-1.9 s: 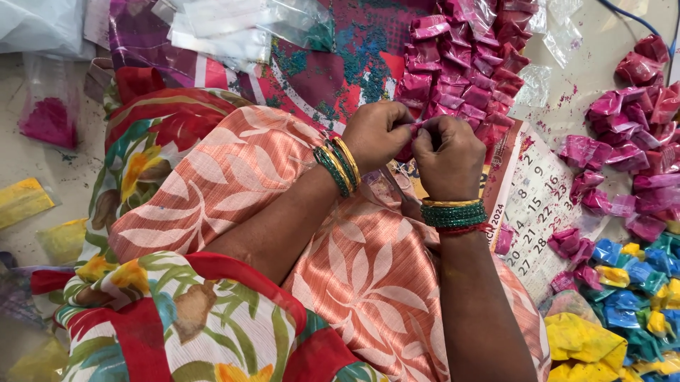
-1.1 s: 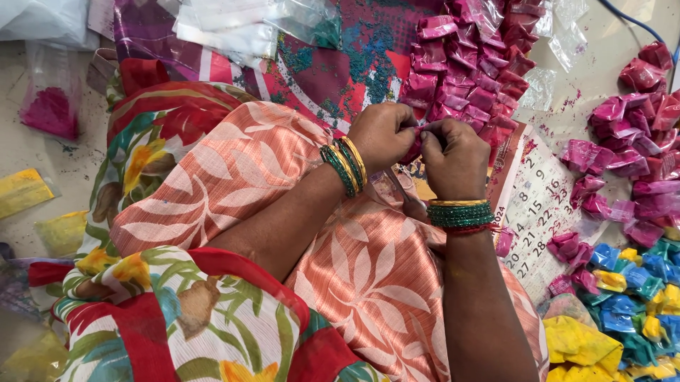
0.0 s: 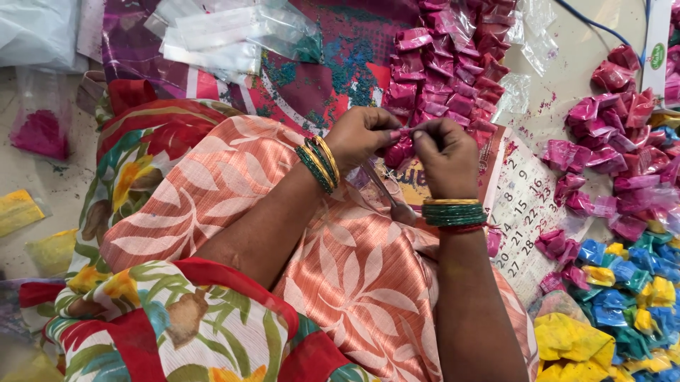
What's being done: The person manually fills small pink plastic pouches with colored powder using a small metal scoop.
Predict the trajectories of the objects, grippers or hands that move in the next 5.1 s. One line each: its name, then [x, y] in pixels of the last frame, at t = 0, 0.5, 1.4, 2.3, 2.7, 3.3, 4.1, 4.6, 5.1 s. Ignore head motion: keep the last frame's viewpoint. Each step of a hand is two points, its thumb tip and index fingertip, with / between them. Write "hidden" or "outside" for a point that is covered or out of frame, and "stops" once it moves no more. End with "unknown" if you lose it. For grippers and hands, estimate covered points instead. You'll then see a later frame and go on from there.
small plastic pouch of pink powder: [401, 146] [405, 145] [407, 143] [409, 153] [420, 135] [411, 101] [406, 124] [420, 127] [418, 124]
left hand: [398, 135]/[403, 131] [399, 133]/[404, 124] [397, 135]/[399, 126] [396, 142]/[403, 136] [405, 130]/[411, 114] [404, 111]/[419, 93] [403, 122]/[406, 115] [411, 132]/[416, 122] [406, 136]/[414, 126]
right hand: [419, 134]/[420, 131] [417, 135]/[416, 130] [411, 134]/[412, 132] [416, 138]/[419, 135] [430, 122]/[438, 120] [412, 133]/[413, 112] [413, 122]/[421, 120] [419, 128]/[418, 130] [415, 132]/[423, 131]

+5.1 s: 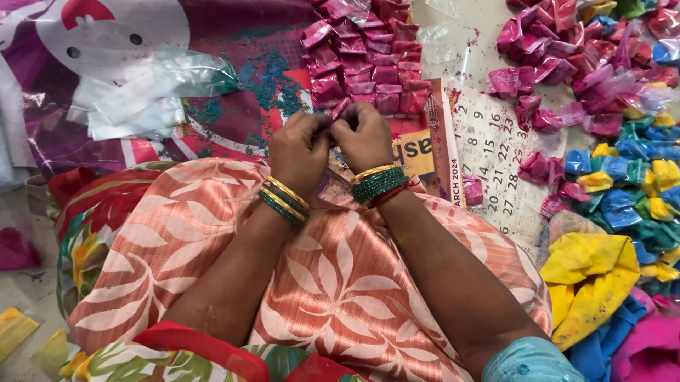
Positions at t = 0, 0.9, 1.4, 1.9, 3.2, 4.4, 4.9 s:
small plastic pouch of pink powder: [336, 115] [329, 133] [321, 133] [324, 137] [315, 132] [316, 128] [322, 126]
left hand: [326, 130]/[330, 118] [320, 121]/[326, 116] [315, 117]/[321, 120] [317, 121]/[323, 120] stops
right hand: [340, 122]/[347, 119] [339, 118]/[338, 109] [328, 120]/[327, 111] [327, 127]/[328, 121] [327, 124]/[330, 118] [329, 120]/[333, 112] [338, 111]/[338, 111]

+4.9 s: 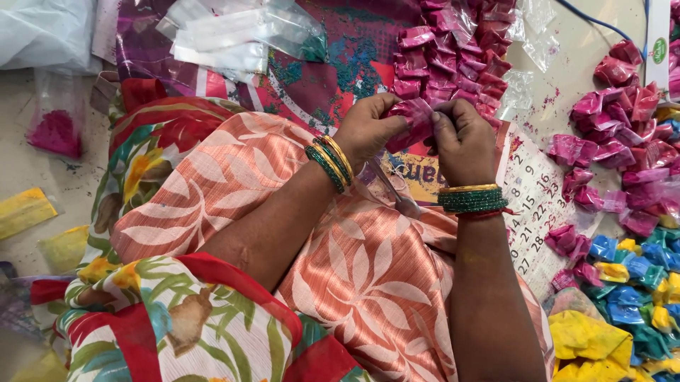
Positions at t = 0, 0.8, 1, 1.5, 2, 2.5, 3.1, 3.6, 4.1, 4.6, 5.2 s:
small plastic pouch of pink powder: [410, 123] [389, 157] [391, 159] [402, 148] [397, 117] [401, 123] [408, 121] [413, 123] [409, 130] [413, 131] [401, 136]
left hand: [410, 118]/[418, 107] [406, 142]/[412, 143] [405, 139]/[407, 144] [411, 149]/[418, 140] [409, 106]/[410, 101] [409, 122]/[414, 113] [420, 122]/[423, 108] [418, 121]/[424, 110] [416, 122]/[418, 114] [419, 126]/[425, 122] [413, 112]/[419, 117]
right hand: [434, 114]/[433, 115] [418, 147]/[413, 153] [428, 151]/[422, 156] [433, 135]/[432, 134] [424, 126]/[433, 114] [439, 127]/[435, 116] [431, 126]/[438, 110] [428, 127]/[440, 122] [429, 127]/[439, 123] [439, 128]/[441, 107] [434, 122]/[439, 110]

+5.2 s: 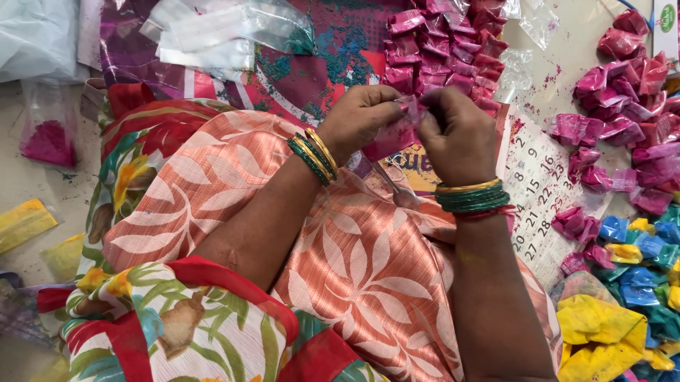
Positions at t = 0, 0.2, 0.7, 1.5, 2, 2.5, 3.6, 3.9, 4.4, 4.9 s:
small plastic pouch of pink powder: [394, 129] [394, 127] [394, 127] [394, 133] [405, 120] [404, 120] [388, 126] [387, 124] [385, 126] [407, 118]
left hand: [405, 104]/[413, 109] [403, 98]/[406, 107] [404, 100]/[408, 111] [403, 110]/[405, 109] [405, 110]/[408, 107] [404, 102]/[405, 105] [398, 97]/[400, 104] [393, 93]/[395, 101] [396, 99]/[401, 103] [406, 110]/[406, 106]
right hand: [427, 113]/[431, 100] [420, 117]/[424, 105] [418, 110]/[415, 109] [413, 121]/[413, 115] [438, 103]/[437, 100] [432, 112]/[437, 101] [404, 115]/[408, 107] [407, 112]/[409, 105] [415, 116]/[420, 112] [421, 118]/[426, 111]

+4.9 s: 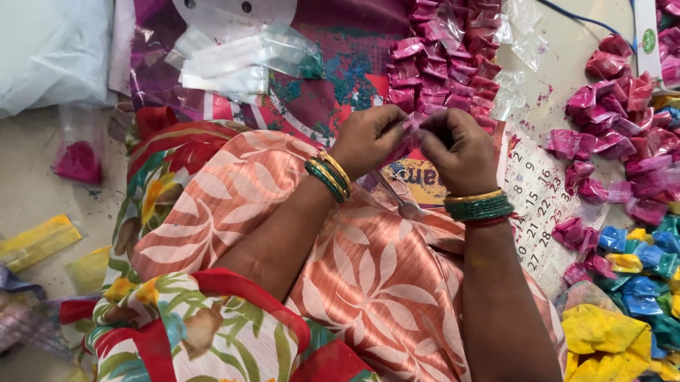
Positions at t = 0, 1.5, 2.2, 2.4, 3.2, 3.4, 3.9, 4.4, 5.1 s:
small plastic pouch of pink powder: [407, 135] [403, 139] [404, 144] [404, 142] [397, 137] [396, 135] [391, 137] [388, 152] [410, 136]
left hand: [407, 127]/[407, 123] [402, 125]/[405, 125] [405, 126]/[409, 127] [403, 124]/[405, 125] [398, 128]/[398, 134] [394, 124]/[391, 128] [383, 119]/[382, 125] [394, 133]/[390, 136] [415, 141]/[411, 130]
right hand: [420, 135]/[425, 128] [448, 118]/[450, 115] [430, 130]/[431, 124] [432, 129]/[430, 124] [415, 140]/[411, 137] [415, 140]/[411, 124] [403, 152]/[402, 146] [399, 175]/[395, 145] [436, 123]/[434, 123]

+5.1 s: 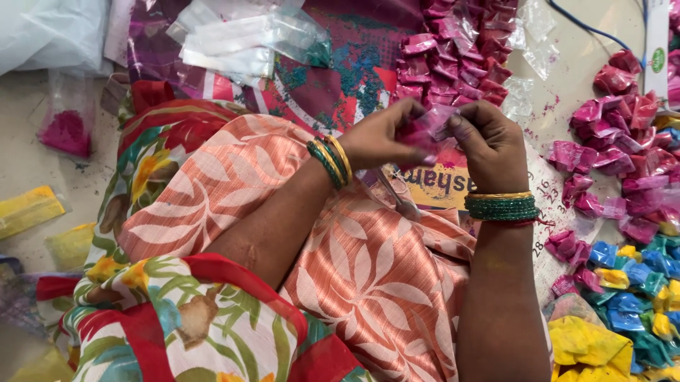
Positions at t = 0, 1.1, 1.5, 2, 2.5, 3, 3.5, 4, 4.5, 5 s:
small plastic pouch of pink powder: [425, 131] [428, 134] [432, 127] [428, 127] [429, 132] [417, 136] [391, 145] [404, 166] [406, 173] [415, 150]
left hand: [430, 136]/[426, 125] [428, 129]/[428, 127] [422, 122]/[422, 121] [423, 125]/[427, 118] [424, 122]/[433, 119] [425, 130]/[431, 116] [393, 138]/[409, 139] [415, 149]/[419, 147] [411, 158]/[427, 152] [416, 153]/[436, 139]
right hand: [454, 119]/[452, 120] [466, 110]/[466, 115] [487, 119]/[483, 107] [444, 127]/[445, 112] [463, 115]/[449, 108] [433, 166]/[432, 132] [412, 201]/[418, 183] [436, 171]/[443, 156] [432, 173]/[434, 157] [429, 149]/[440, 142]

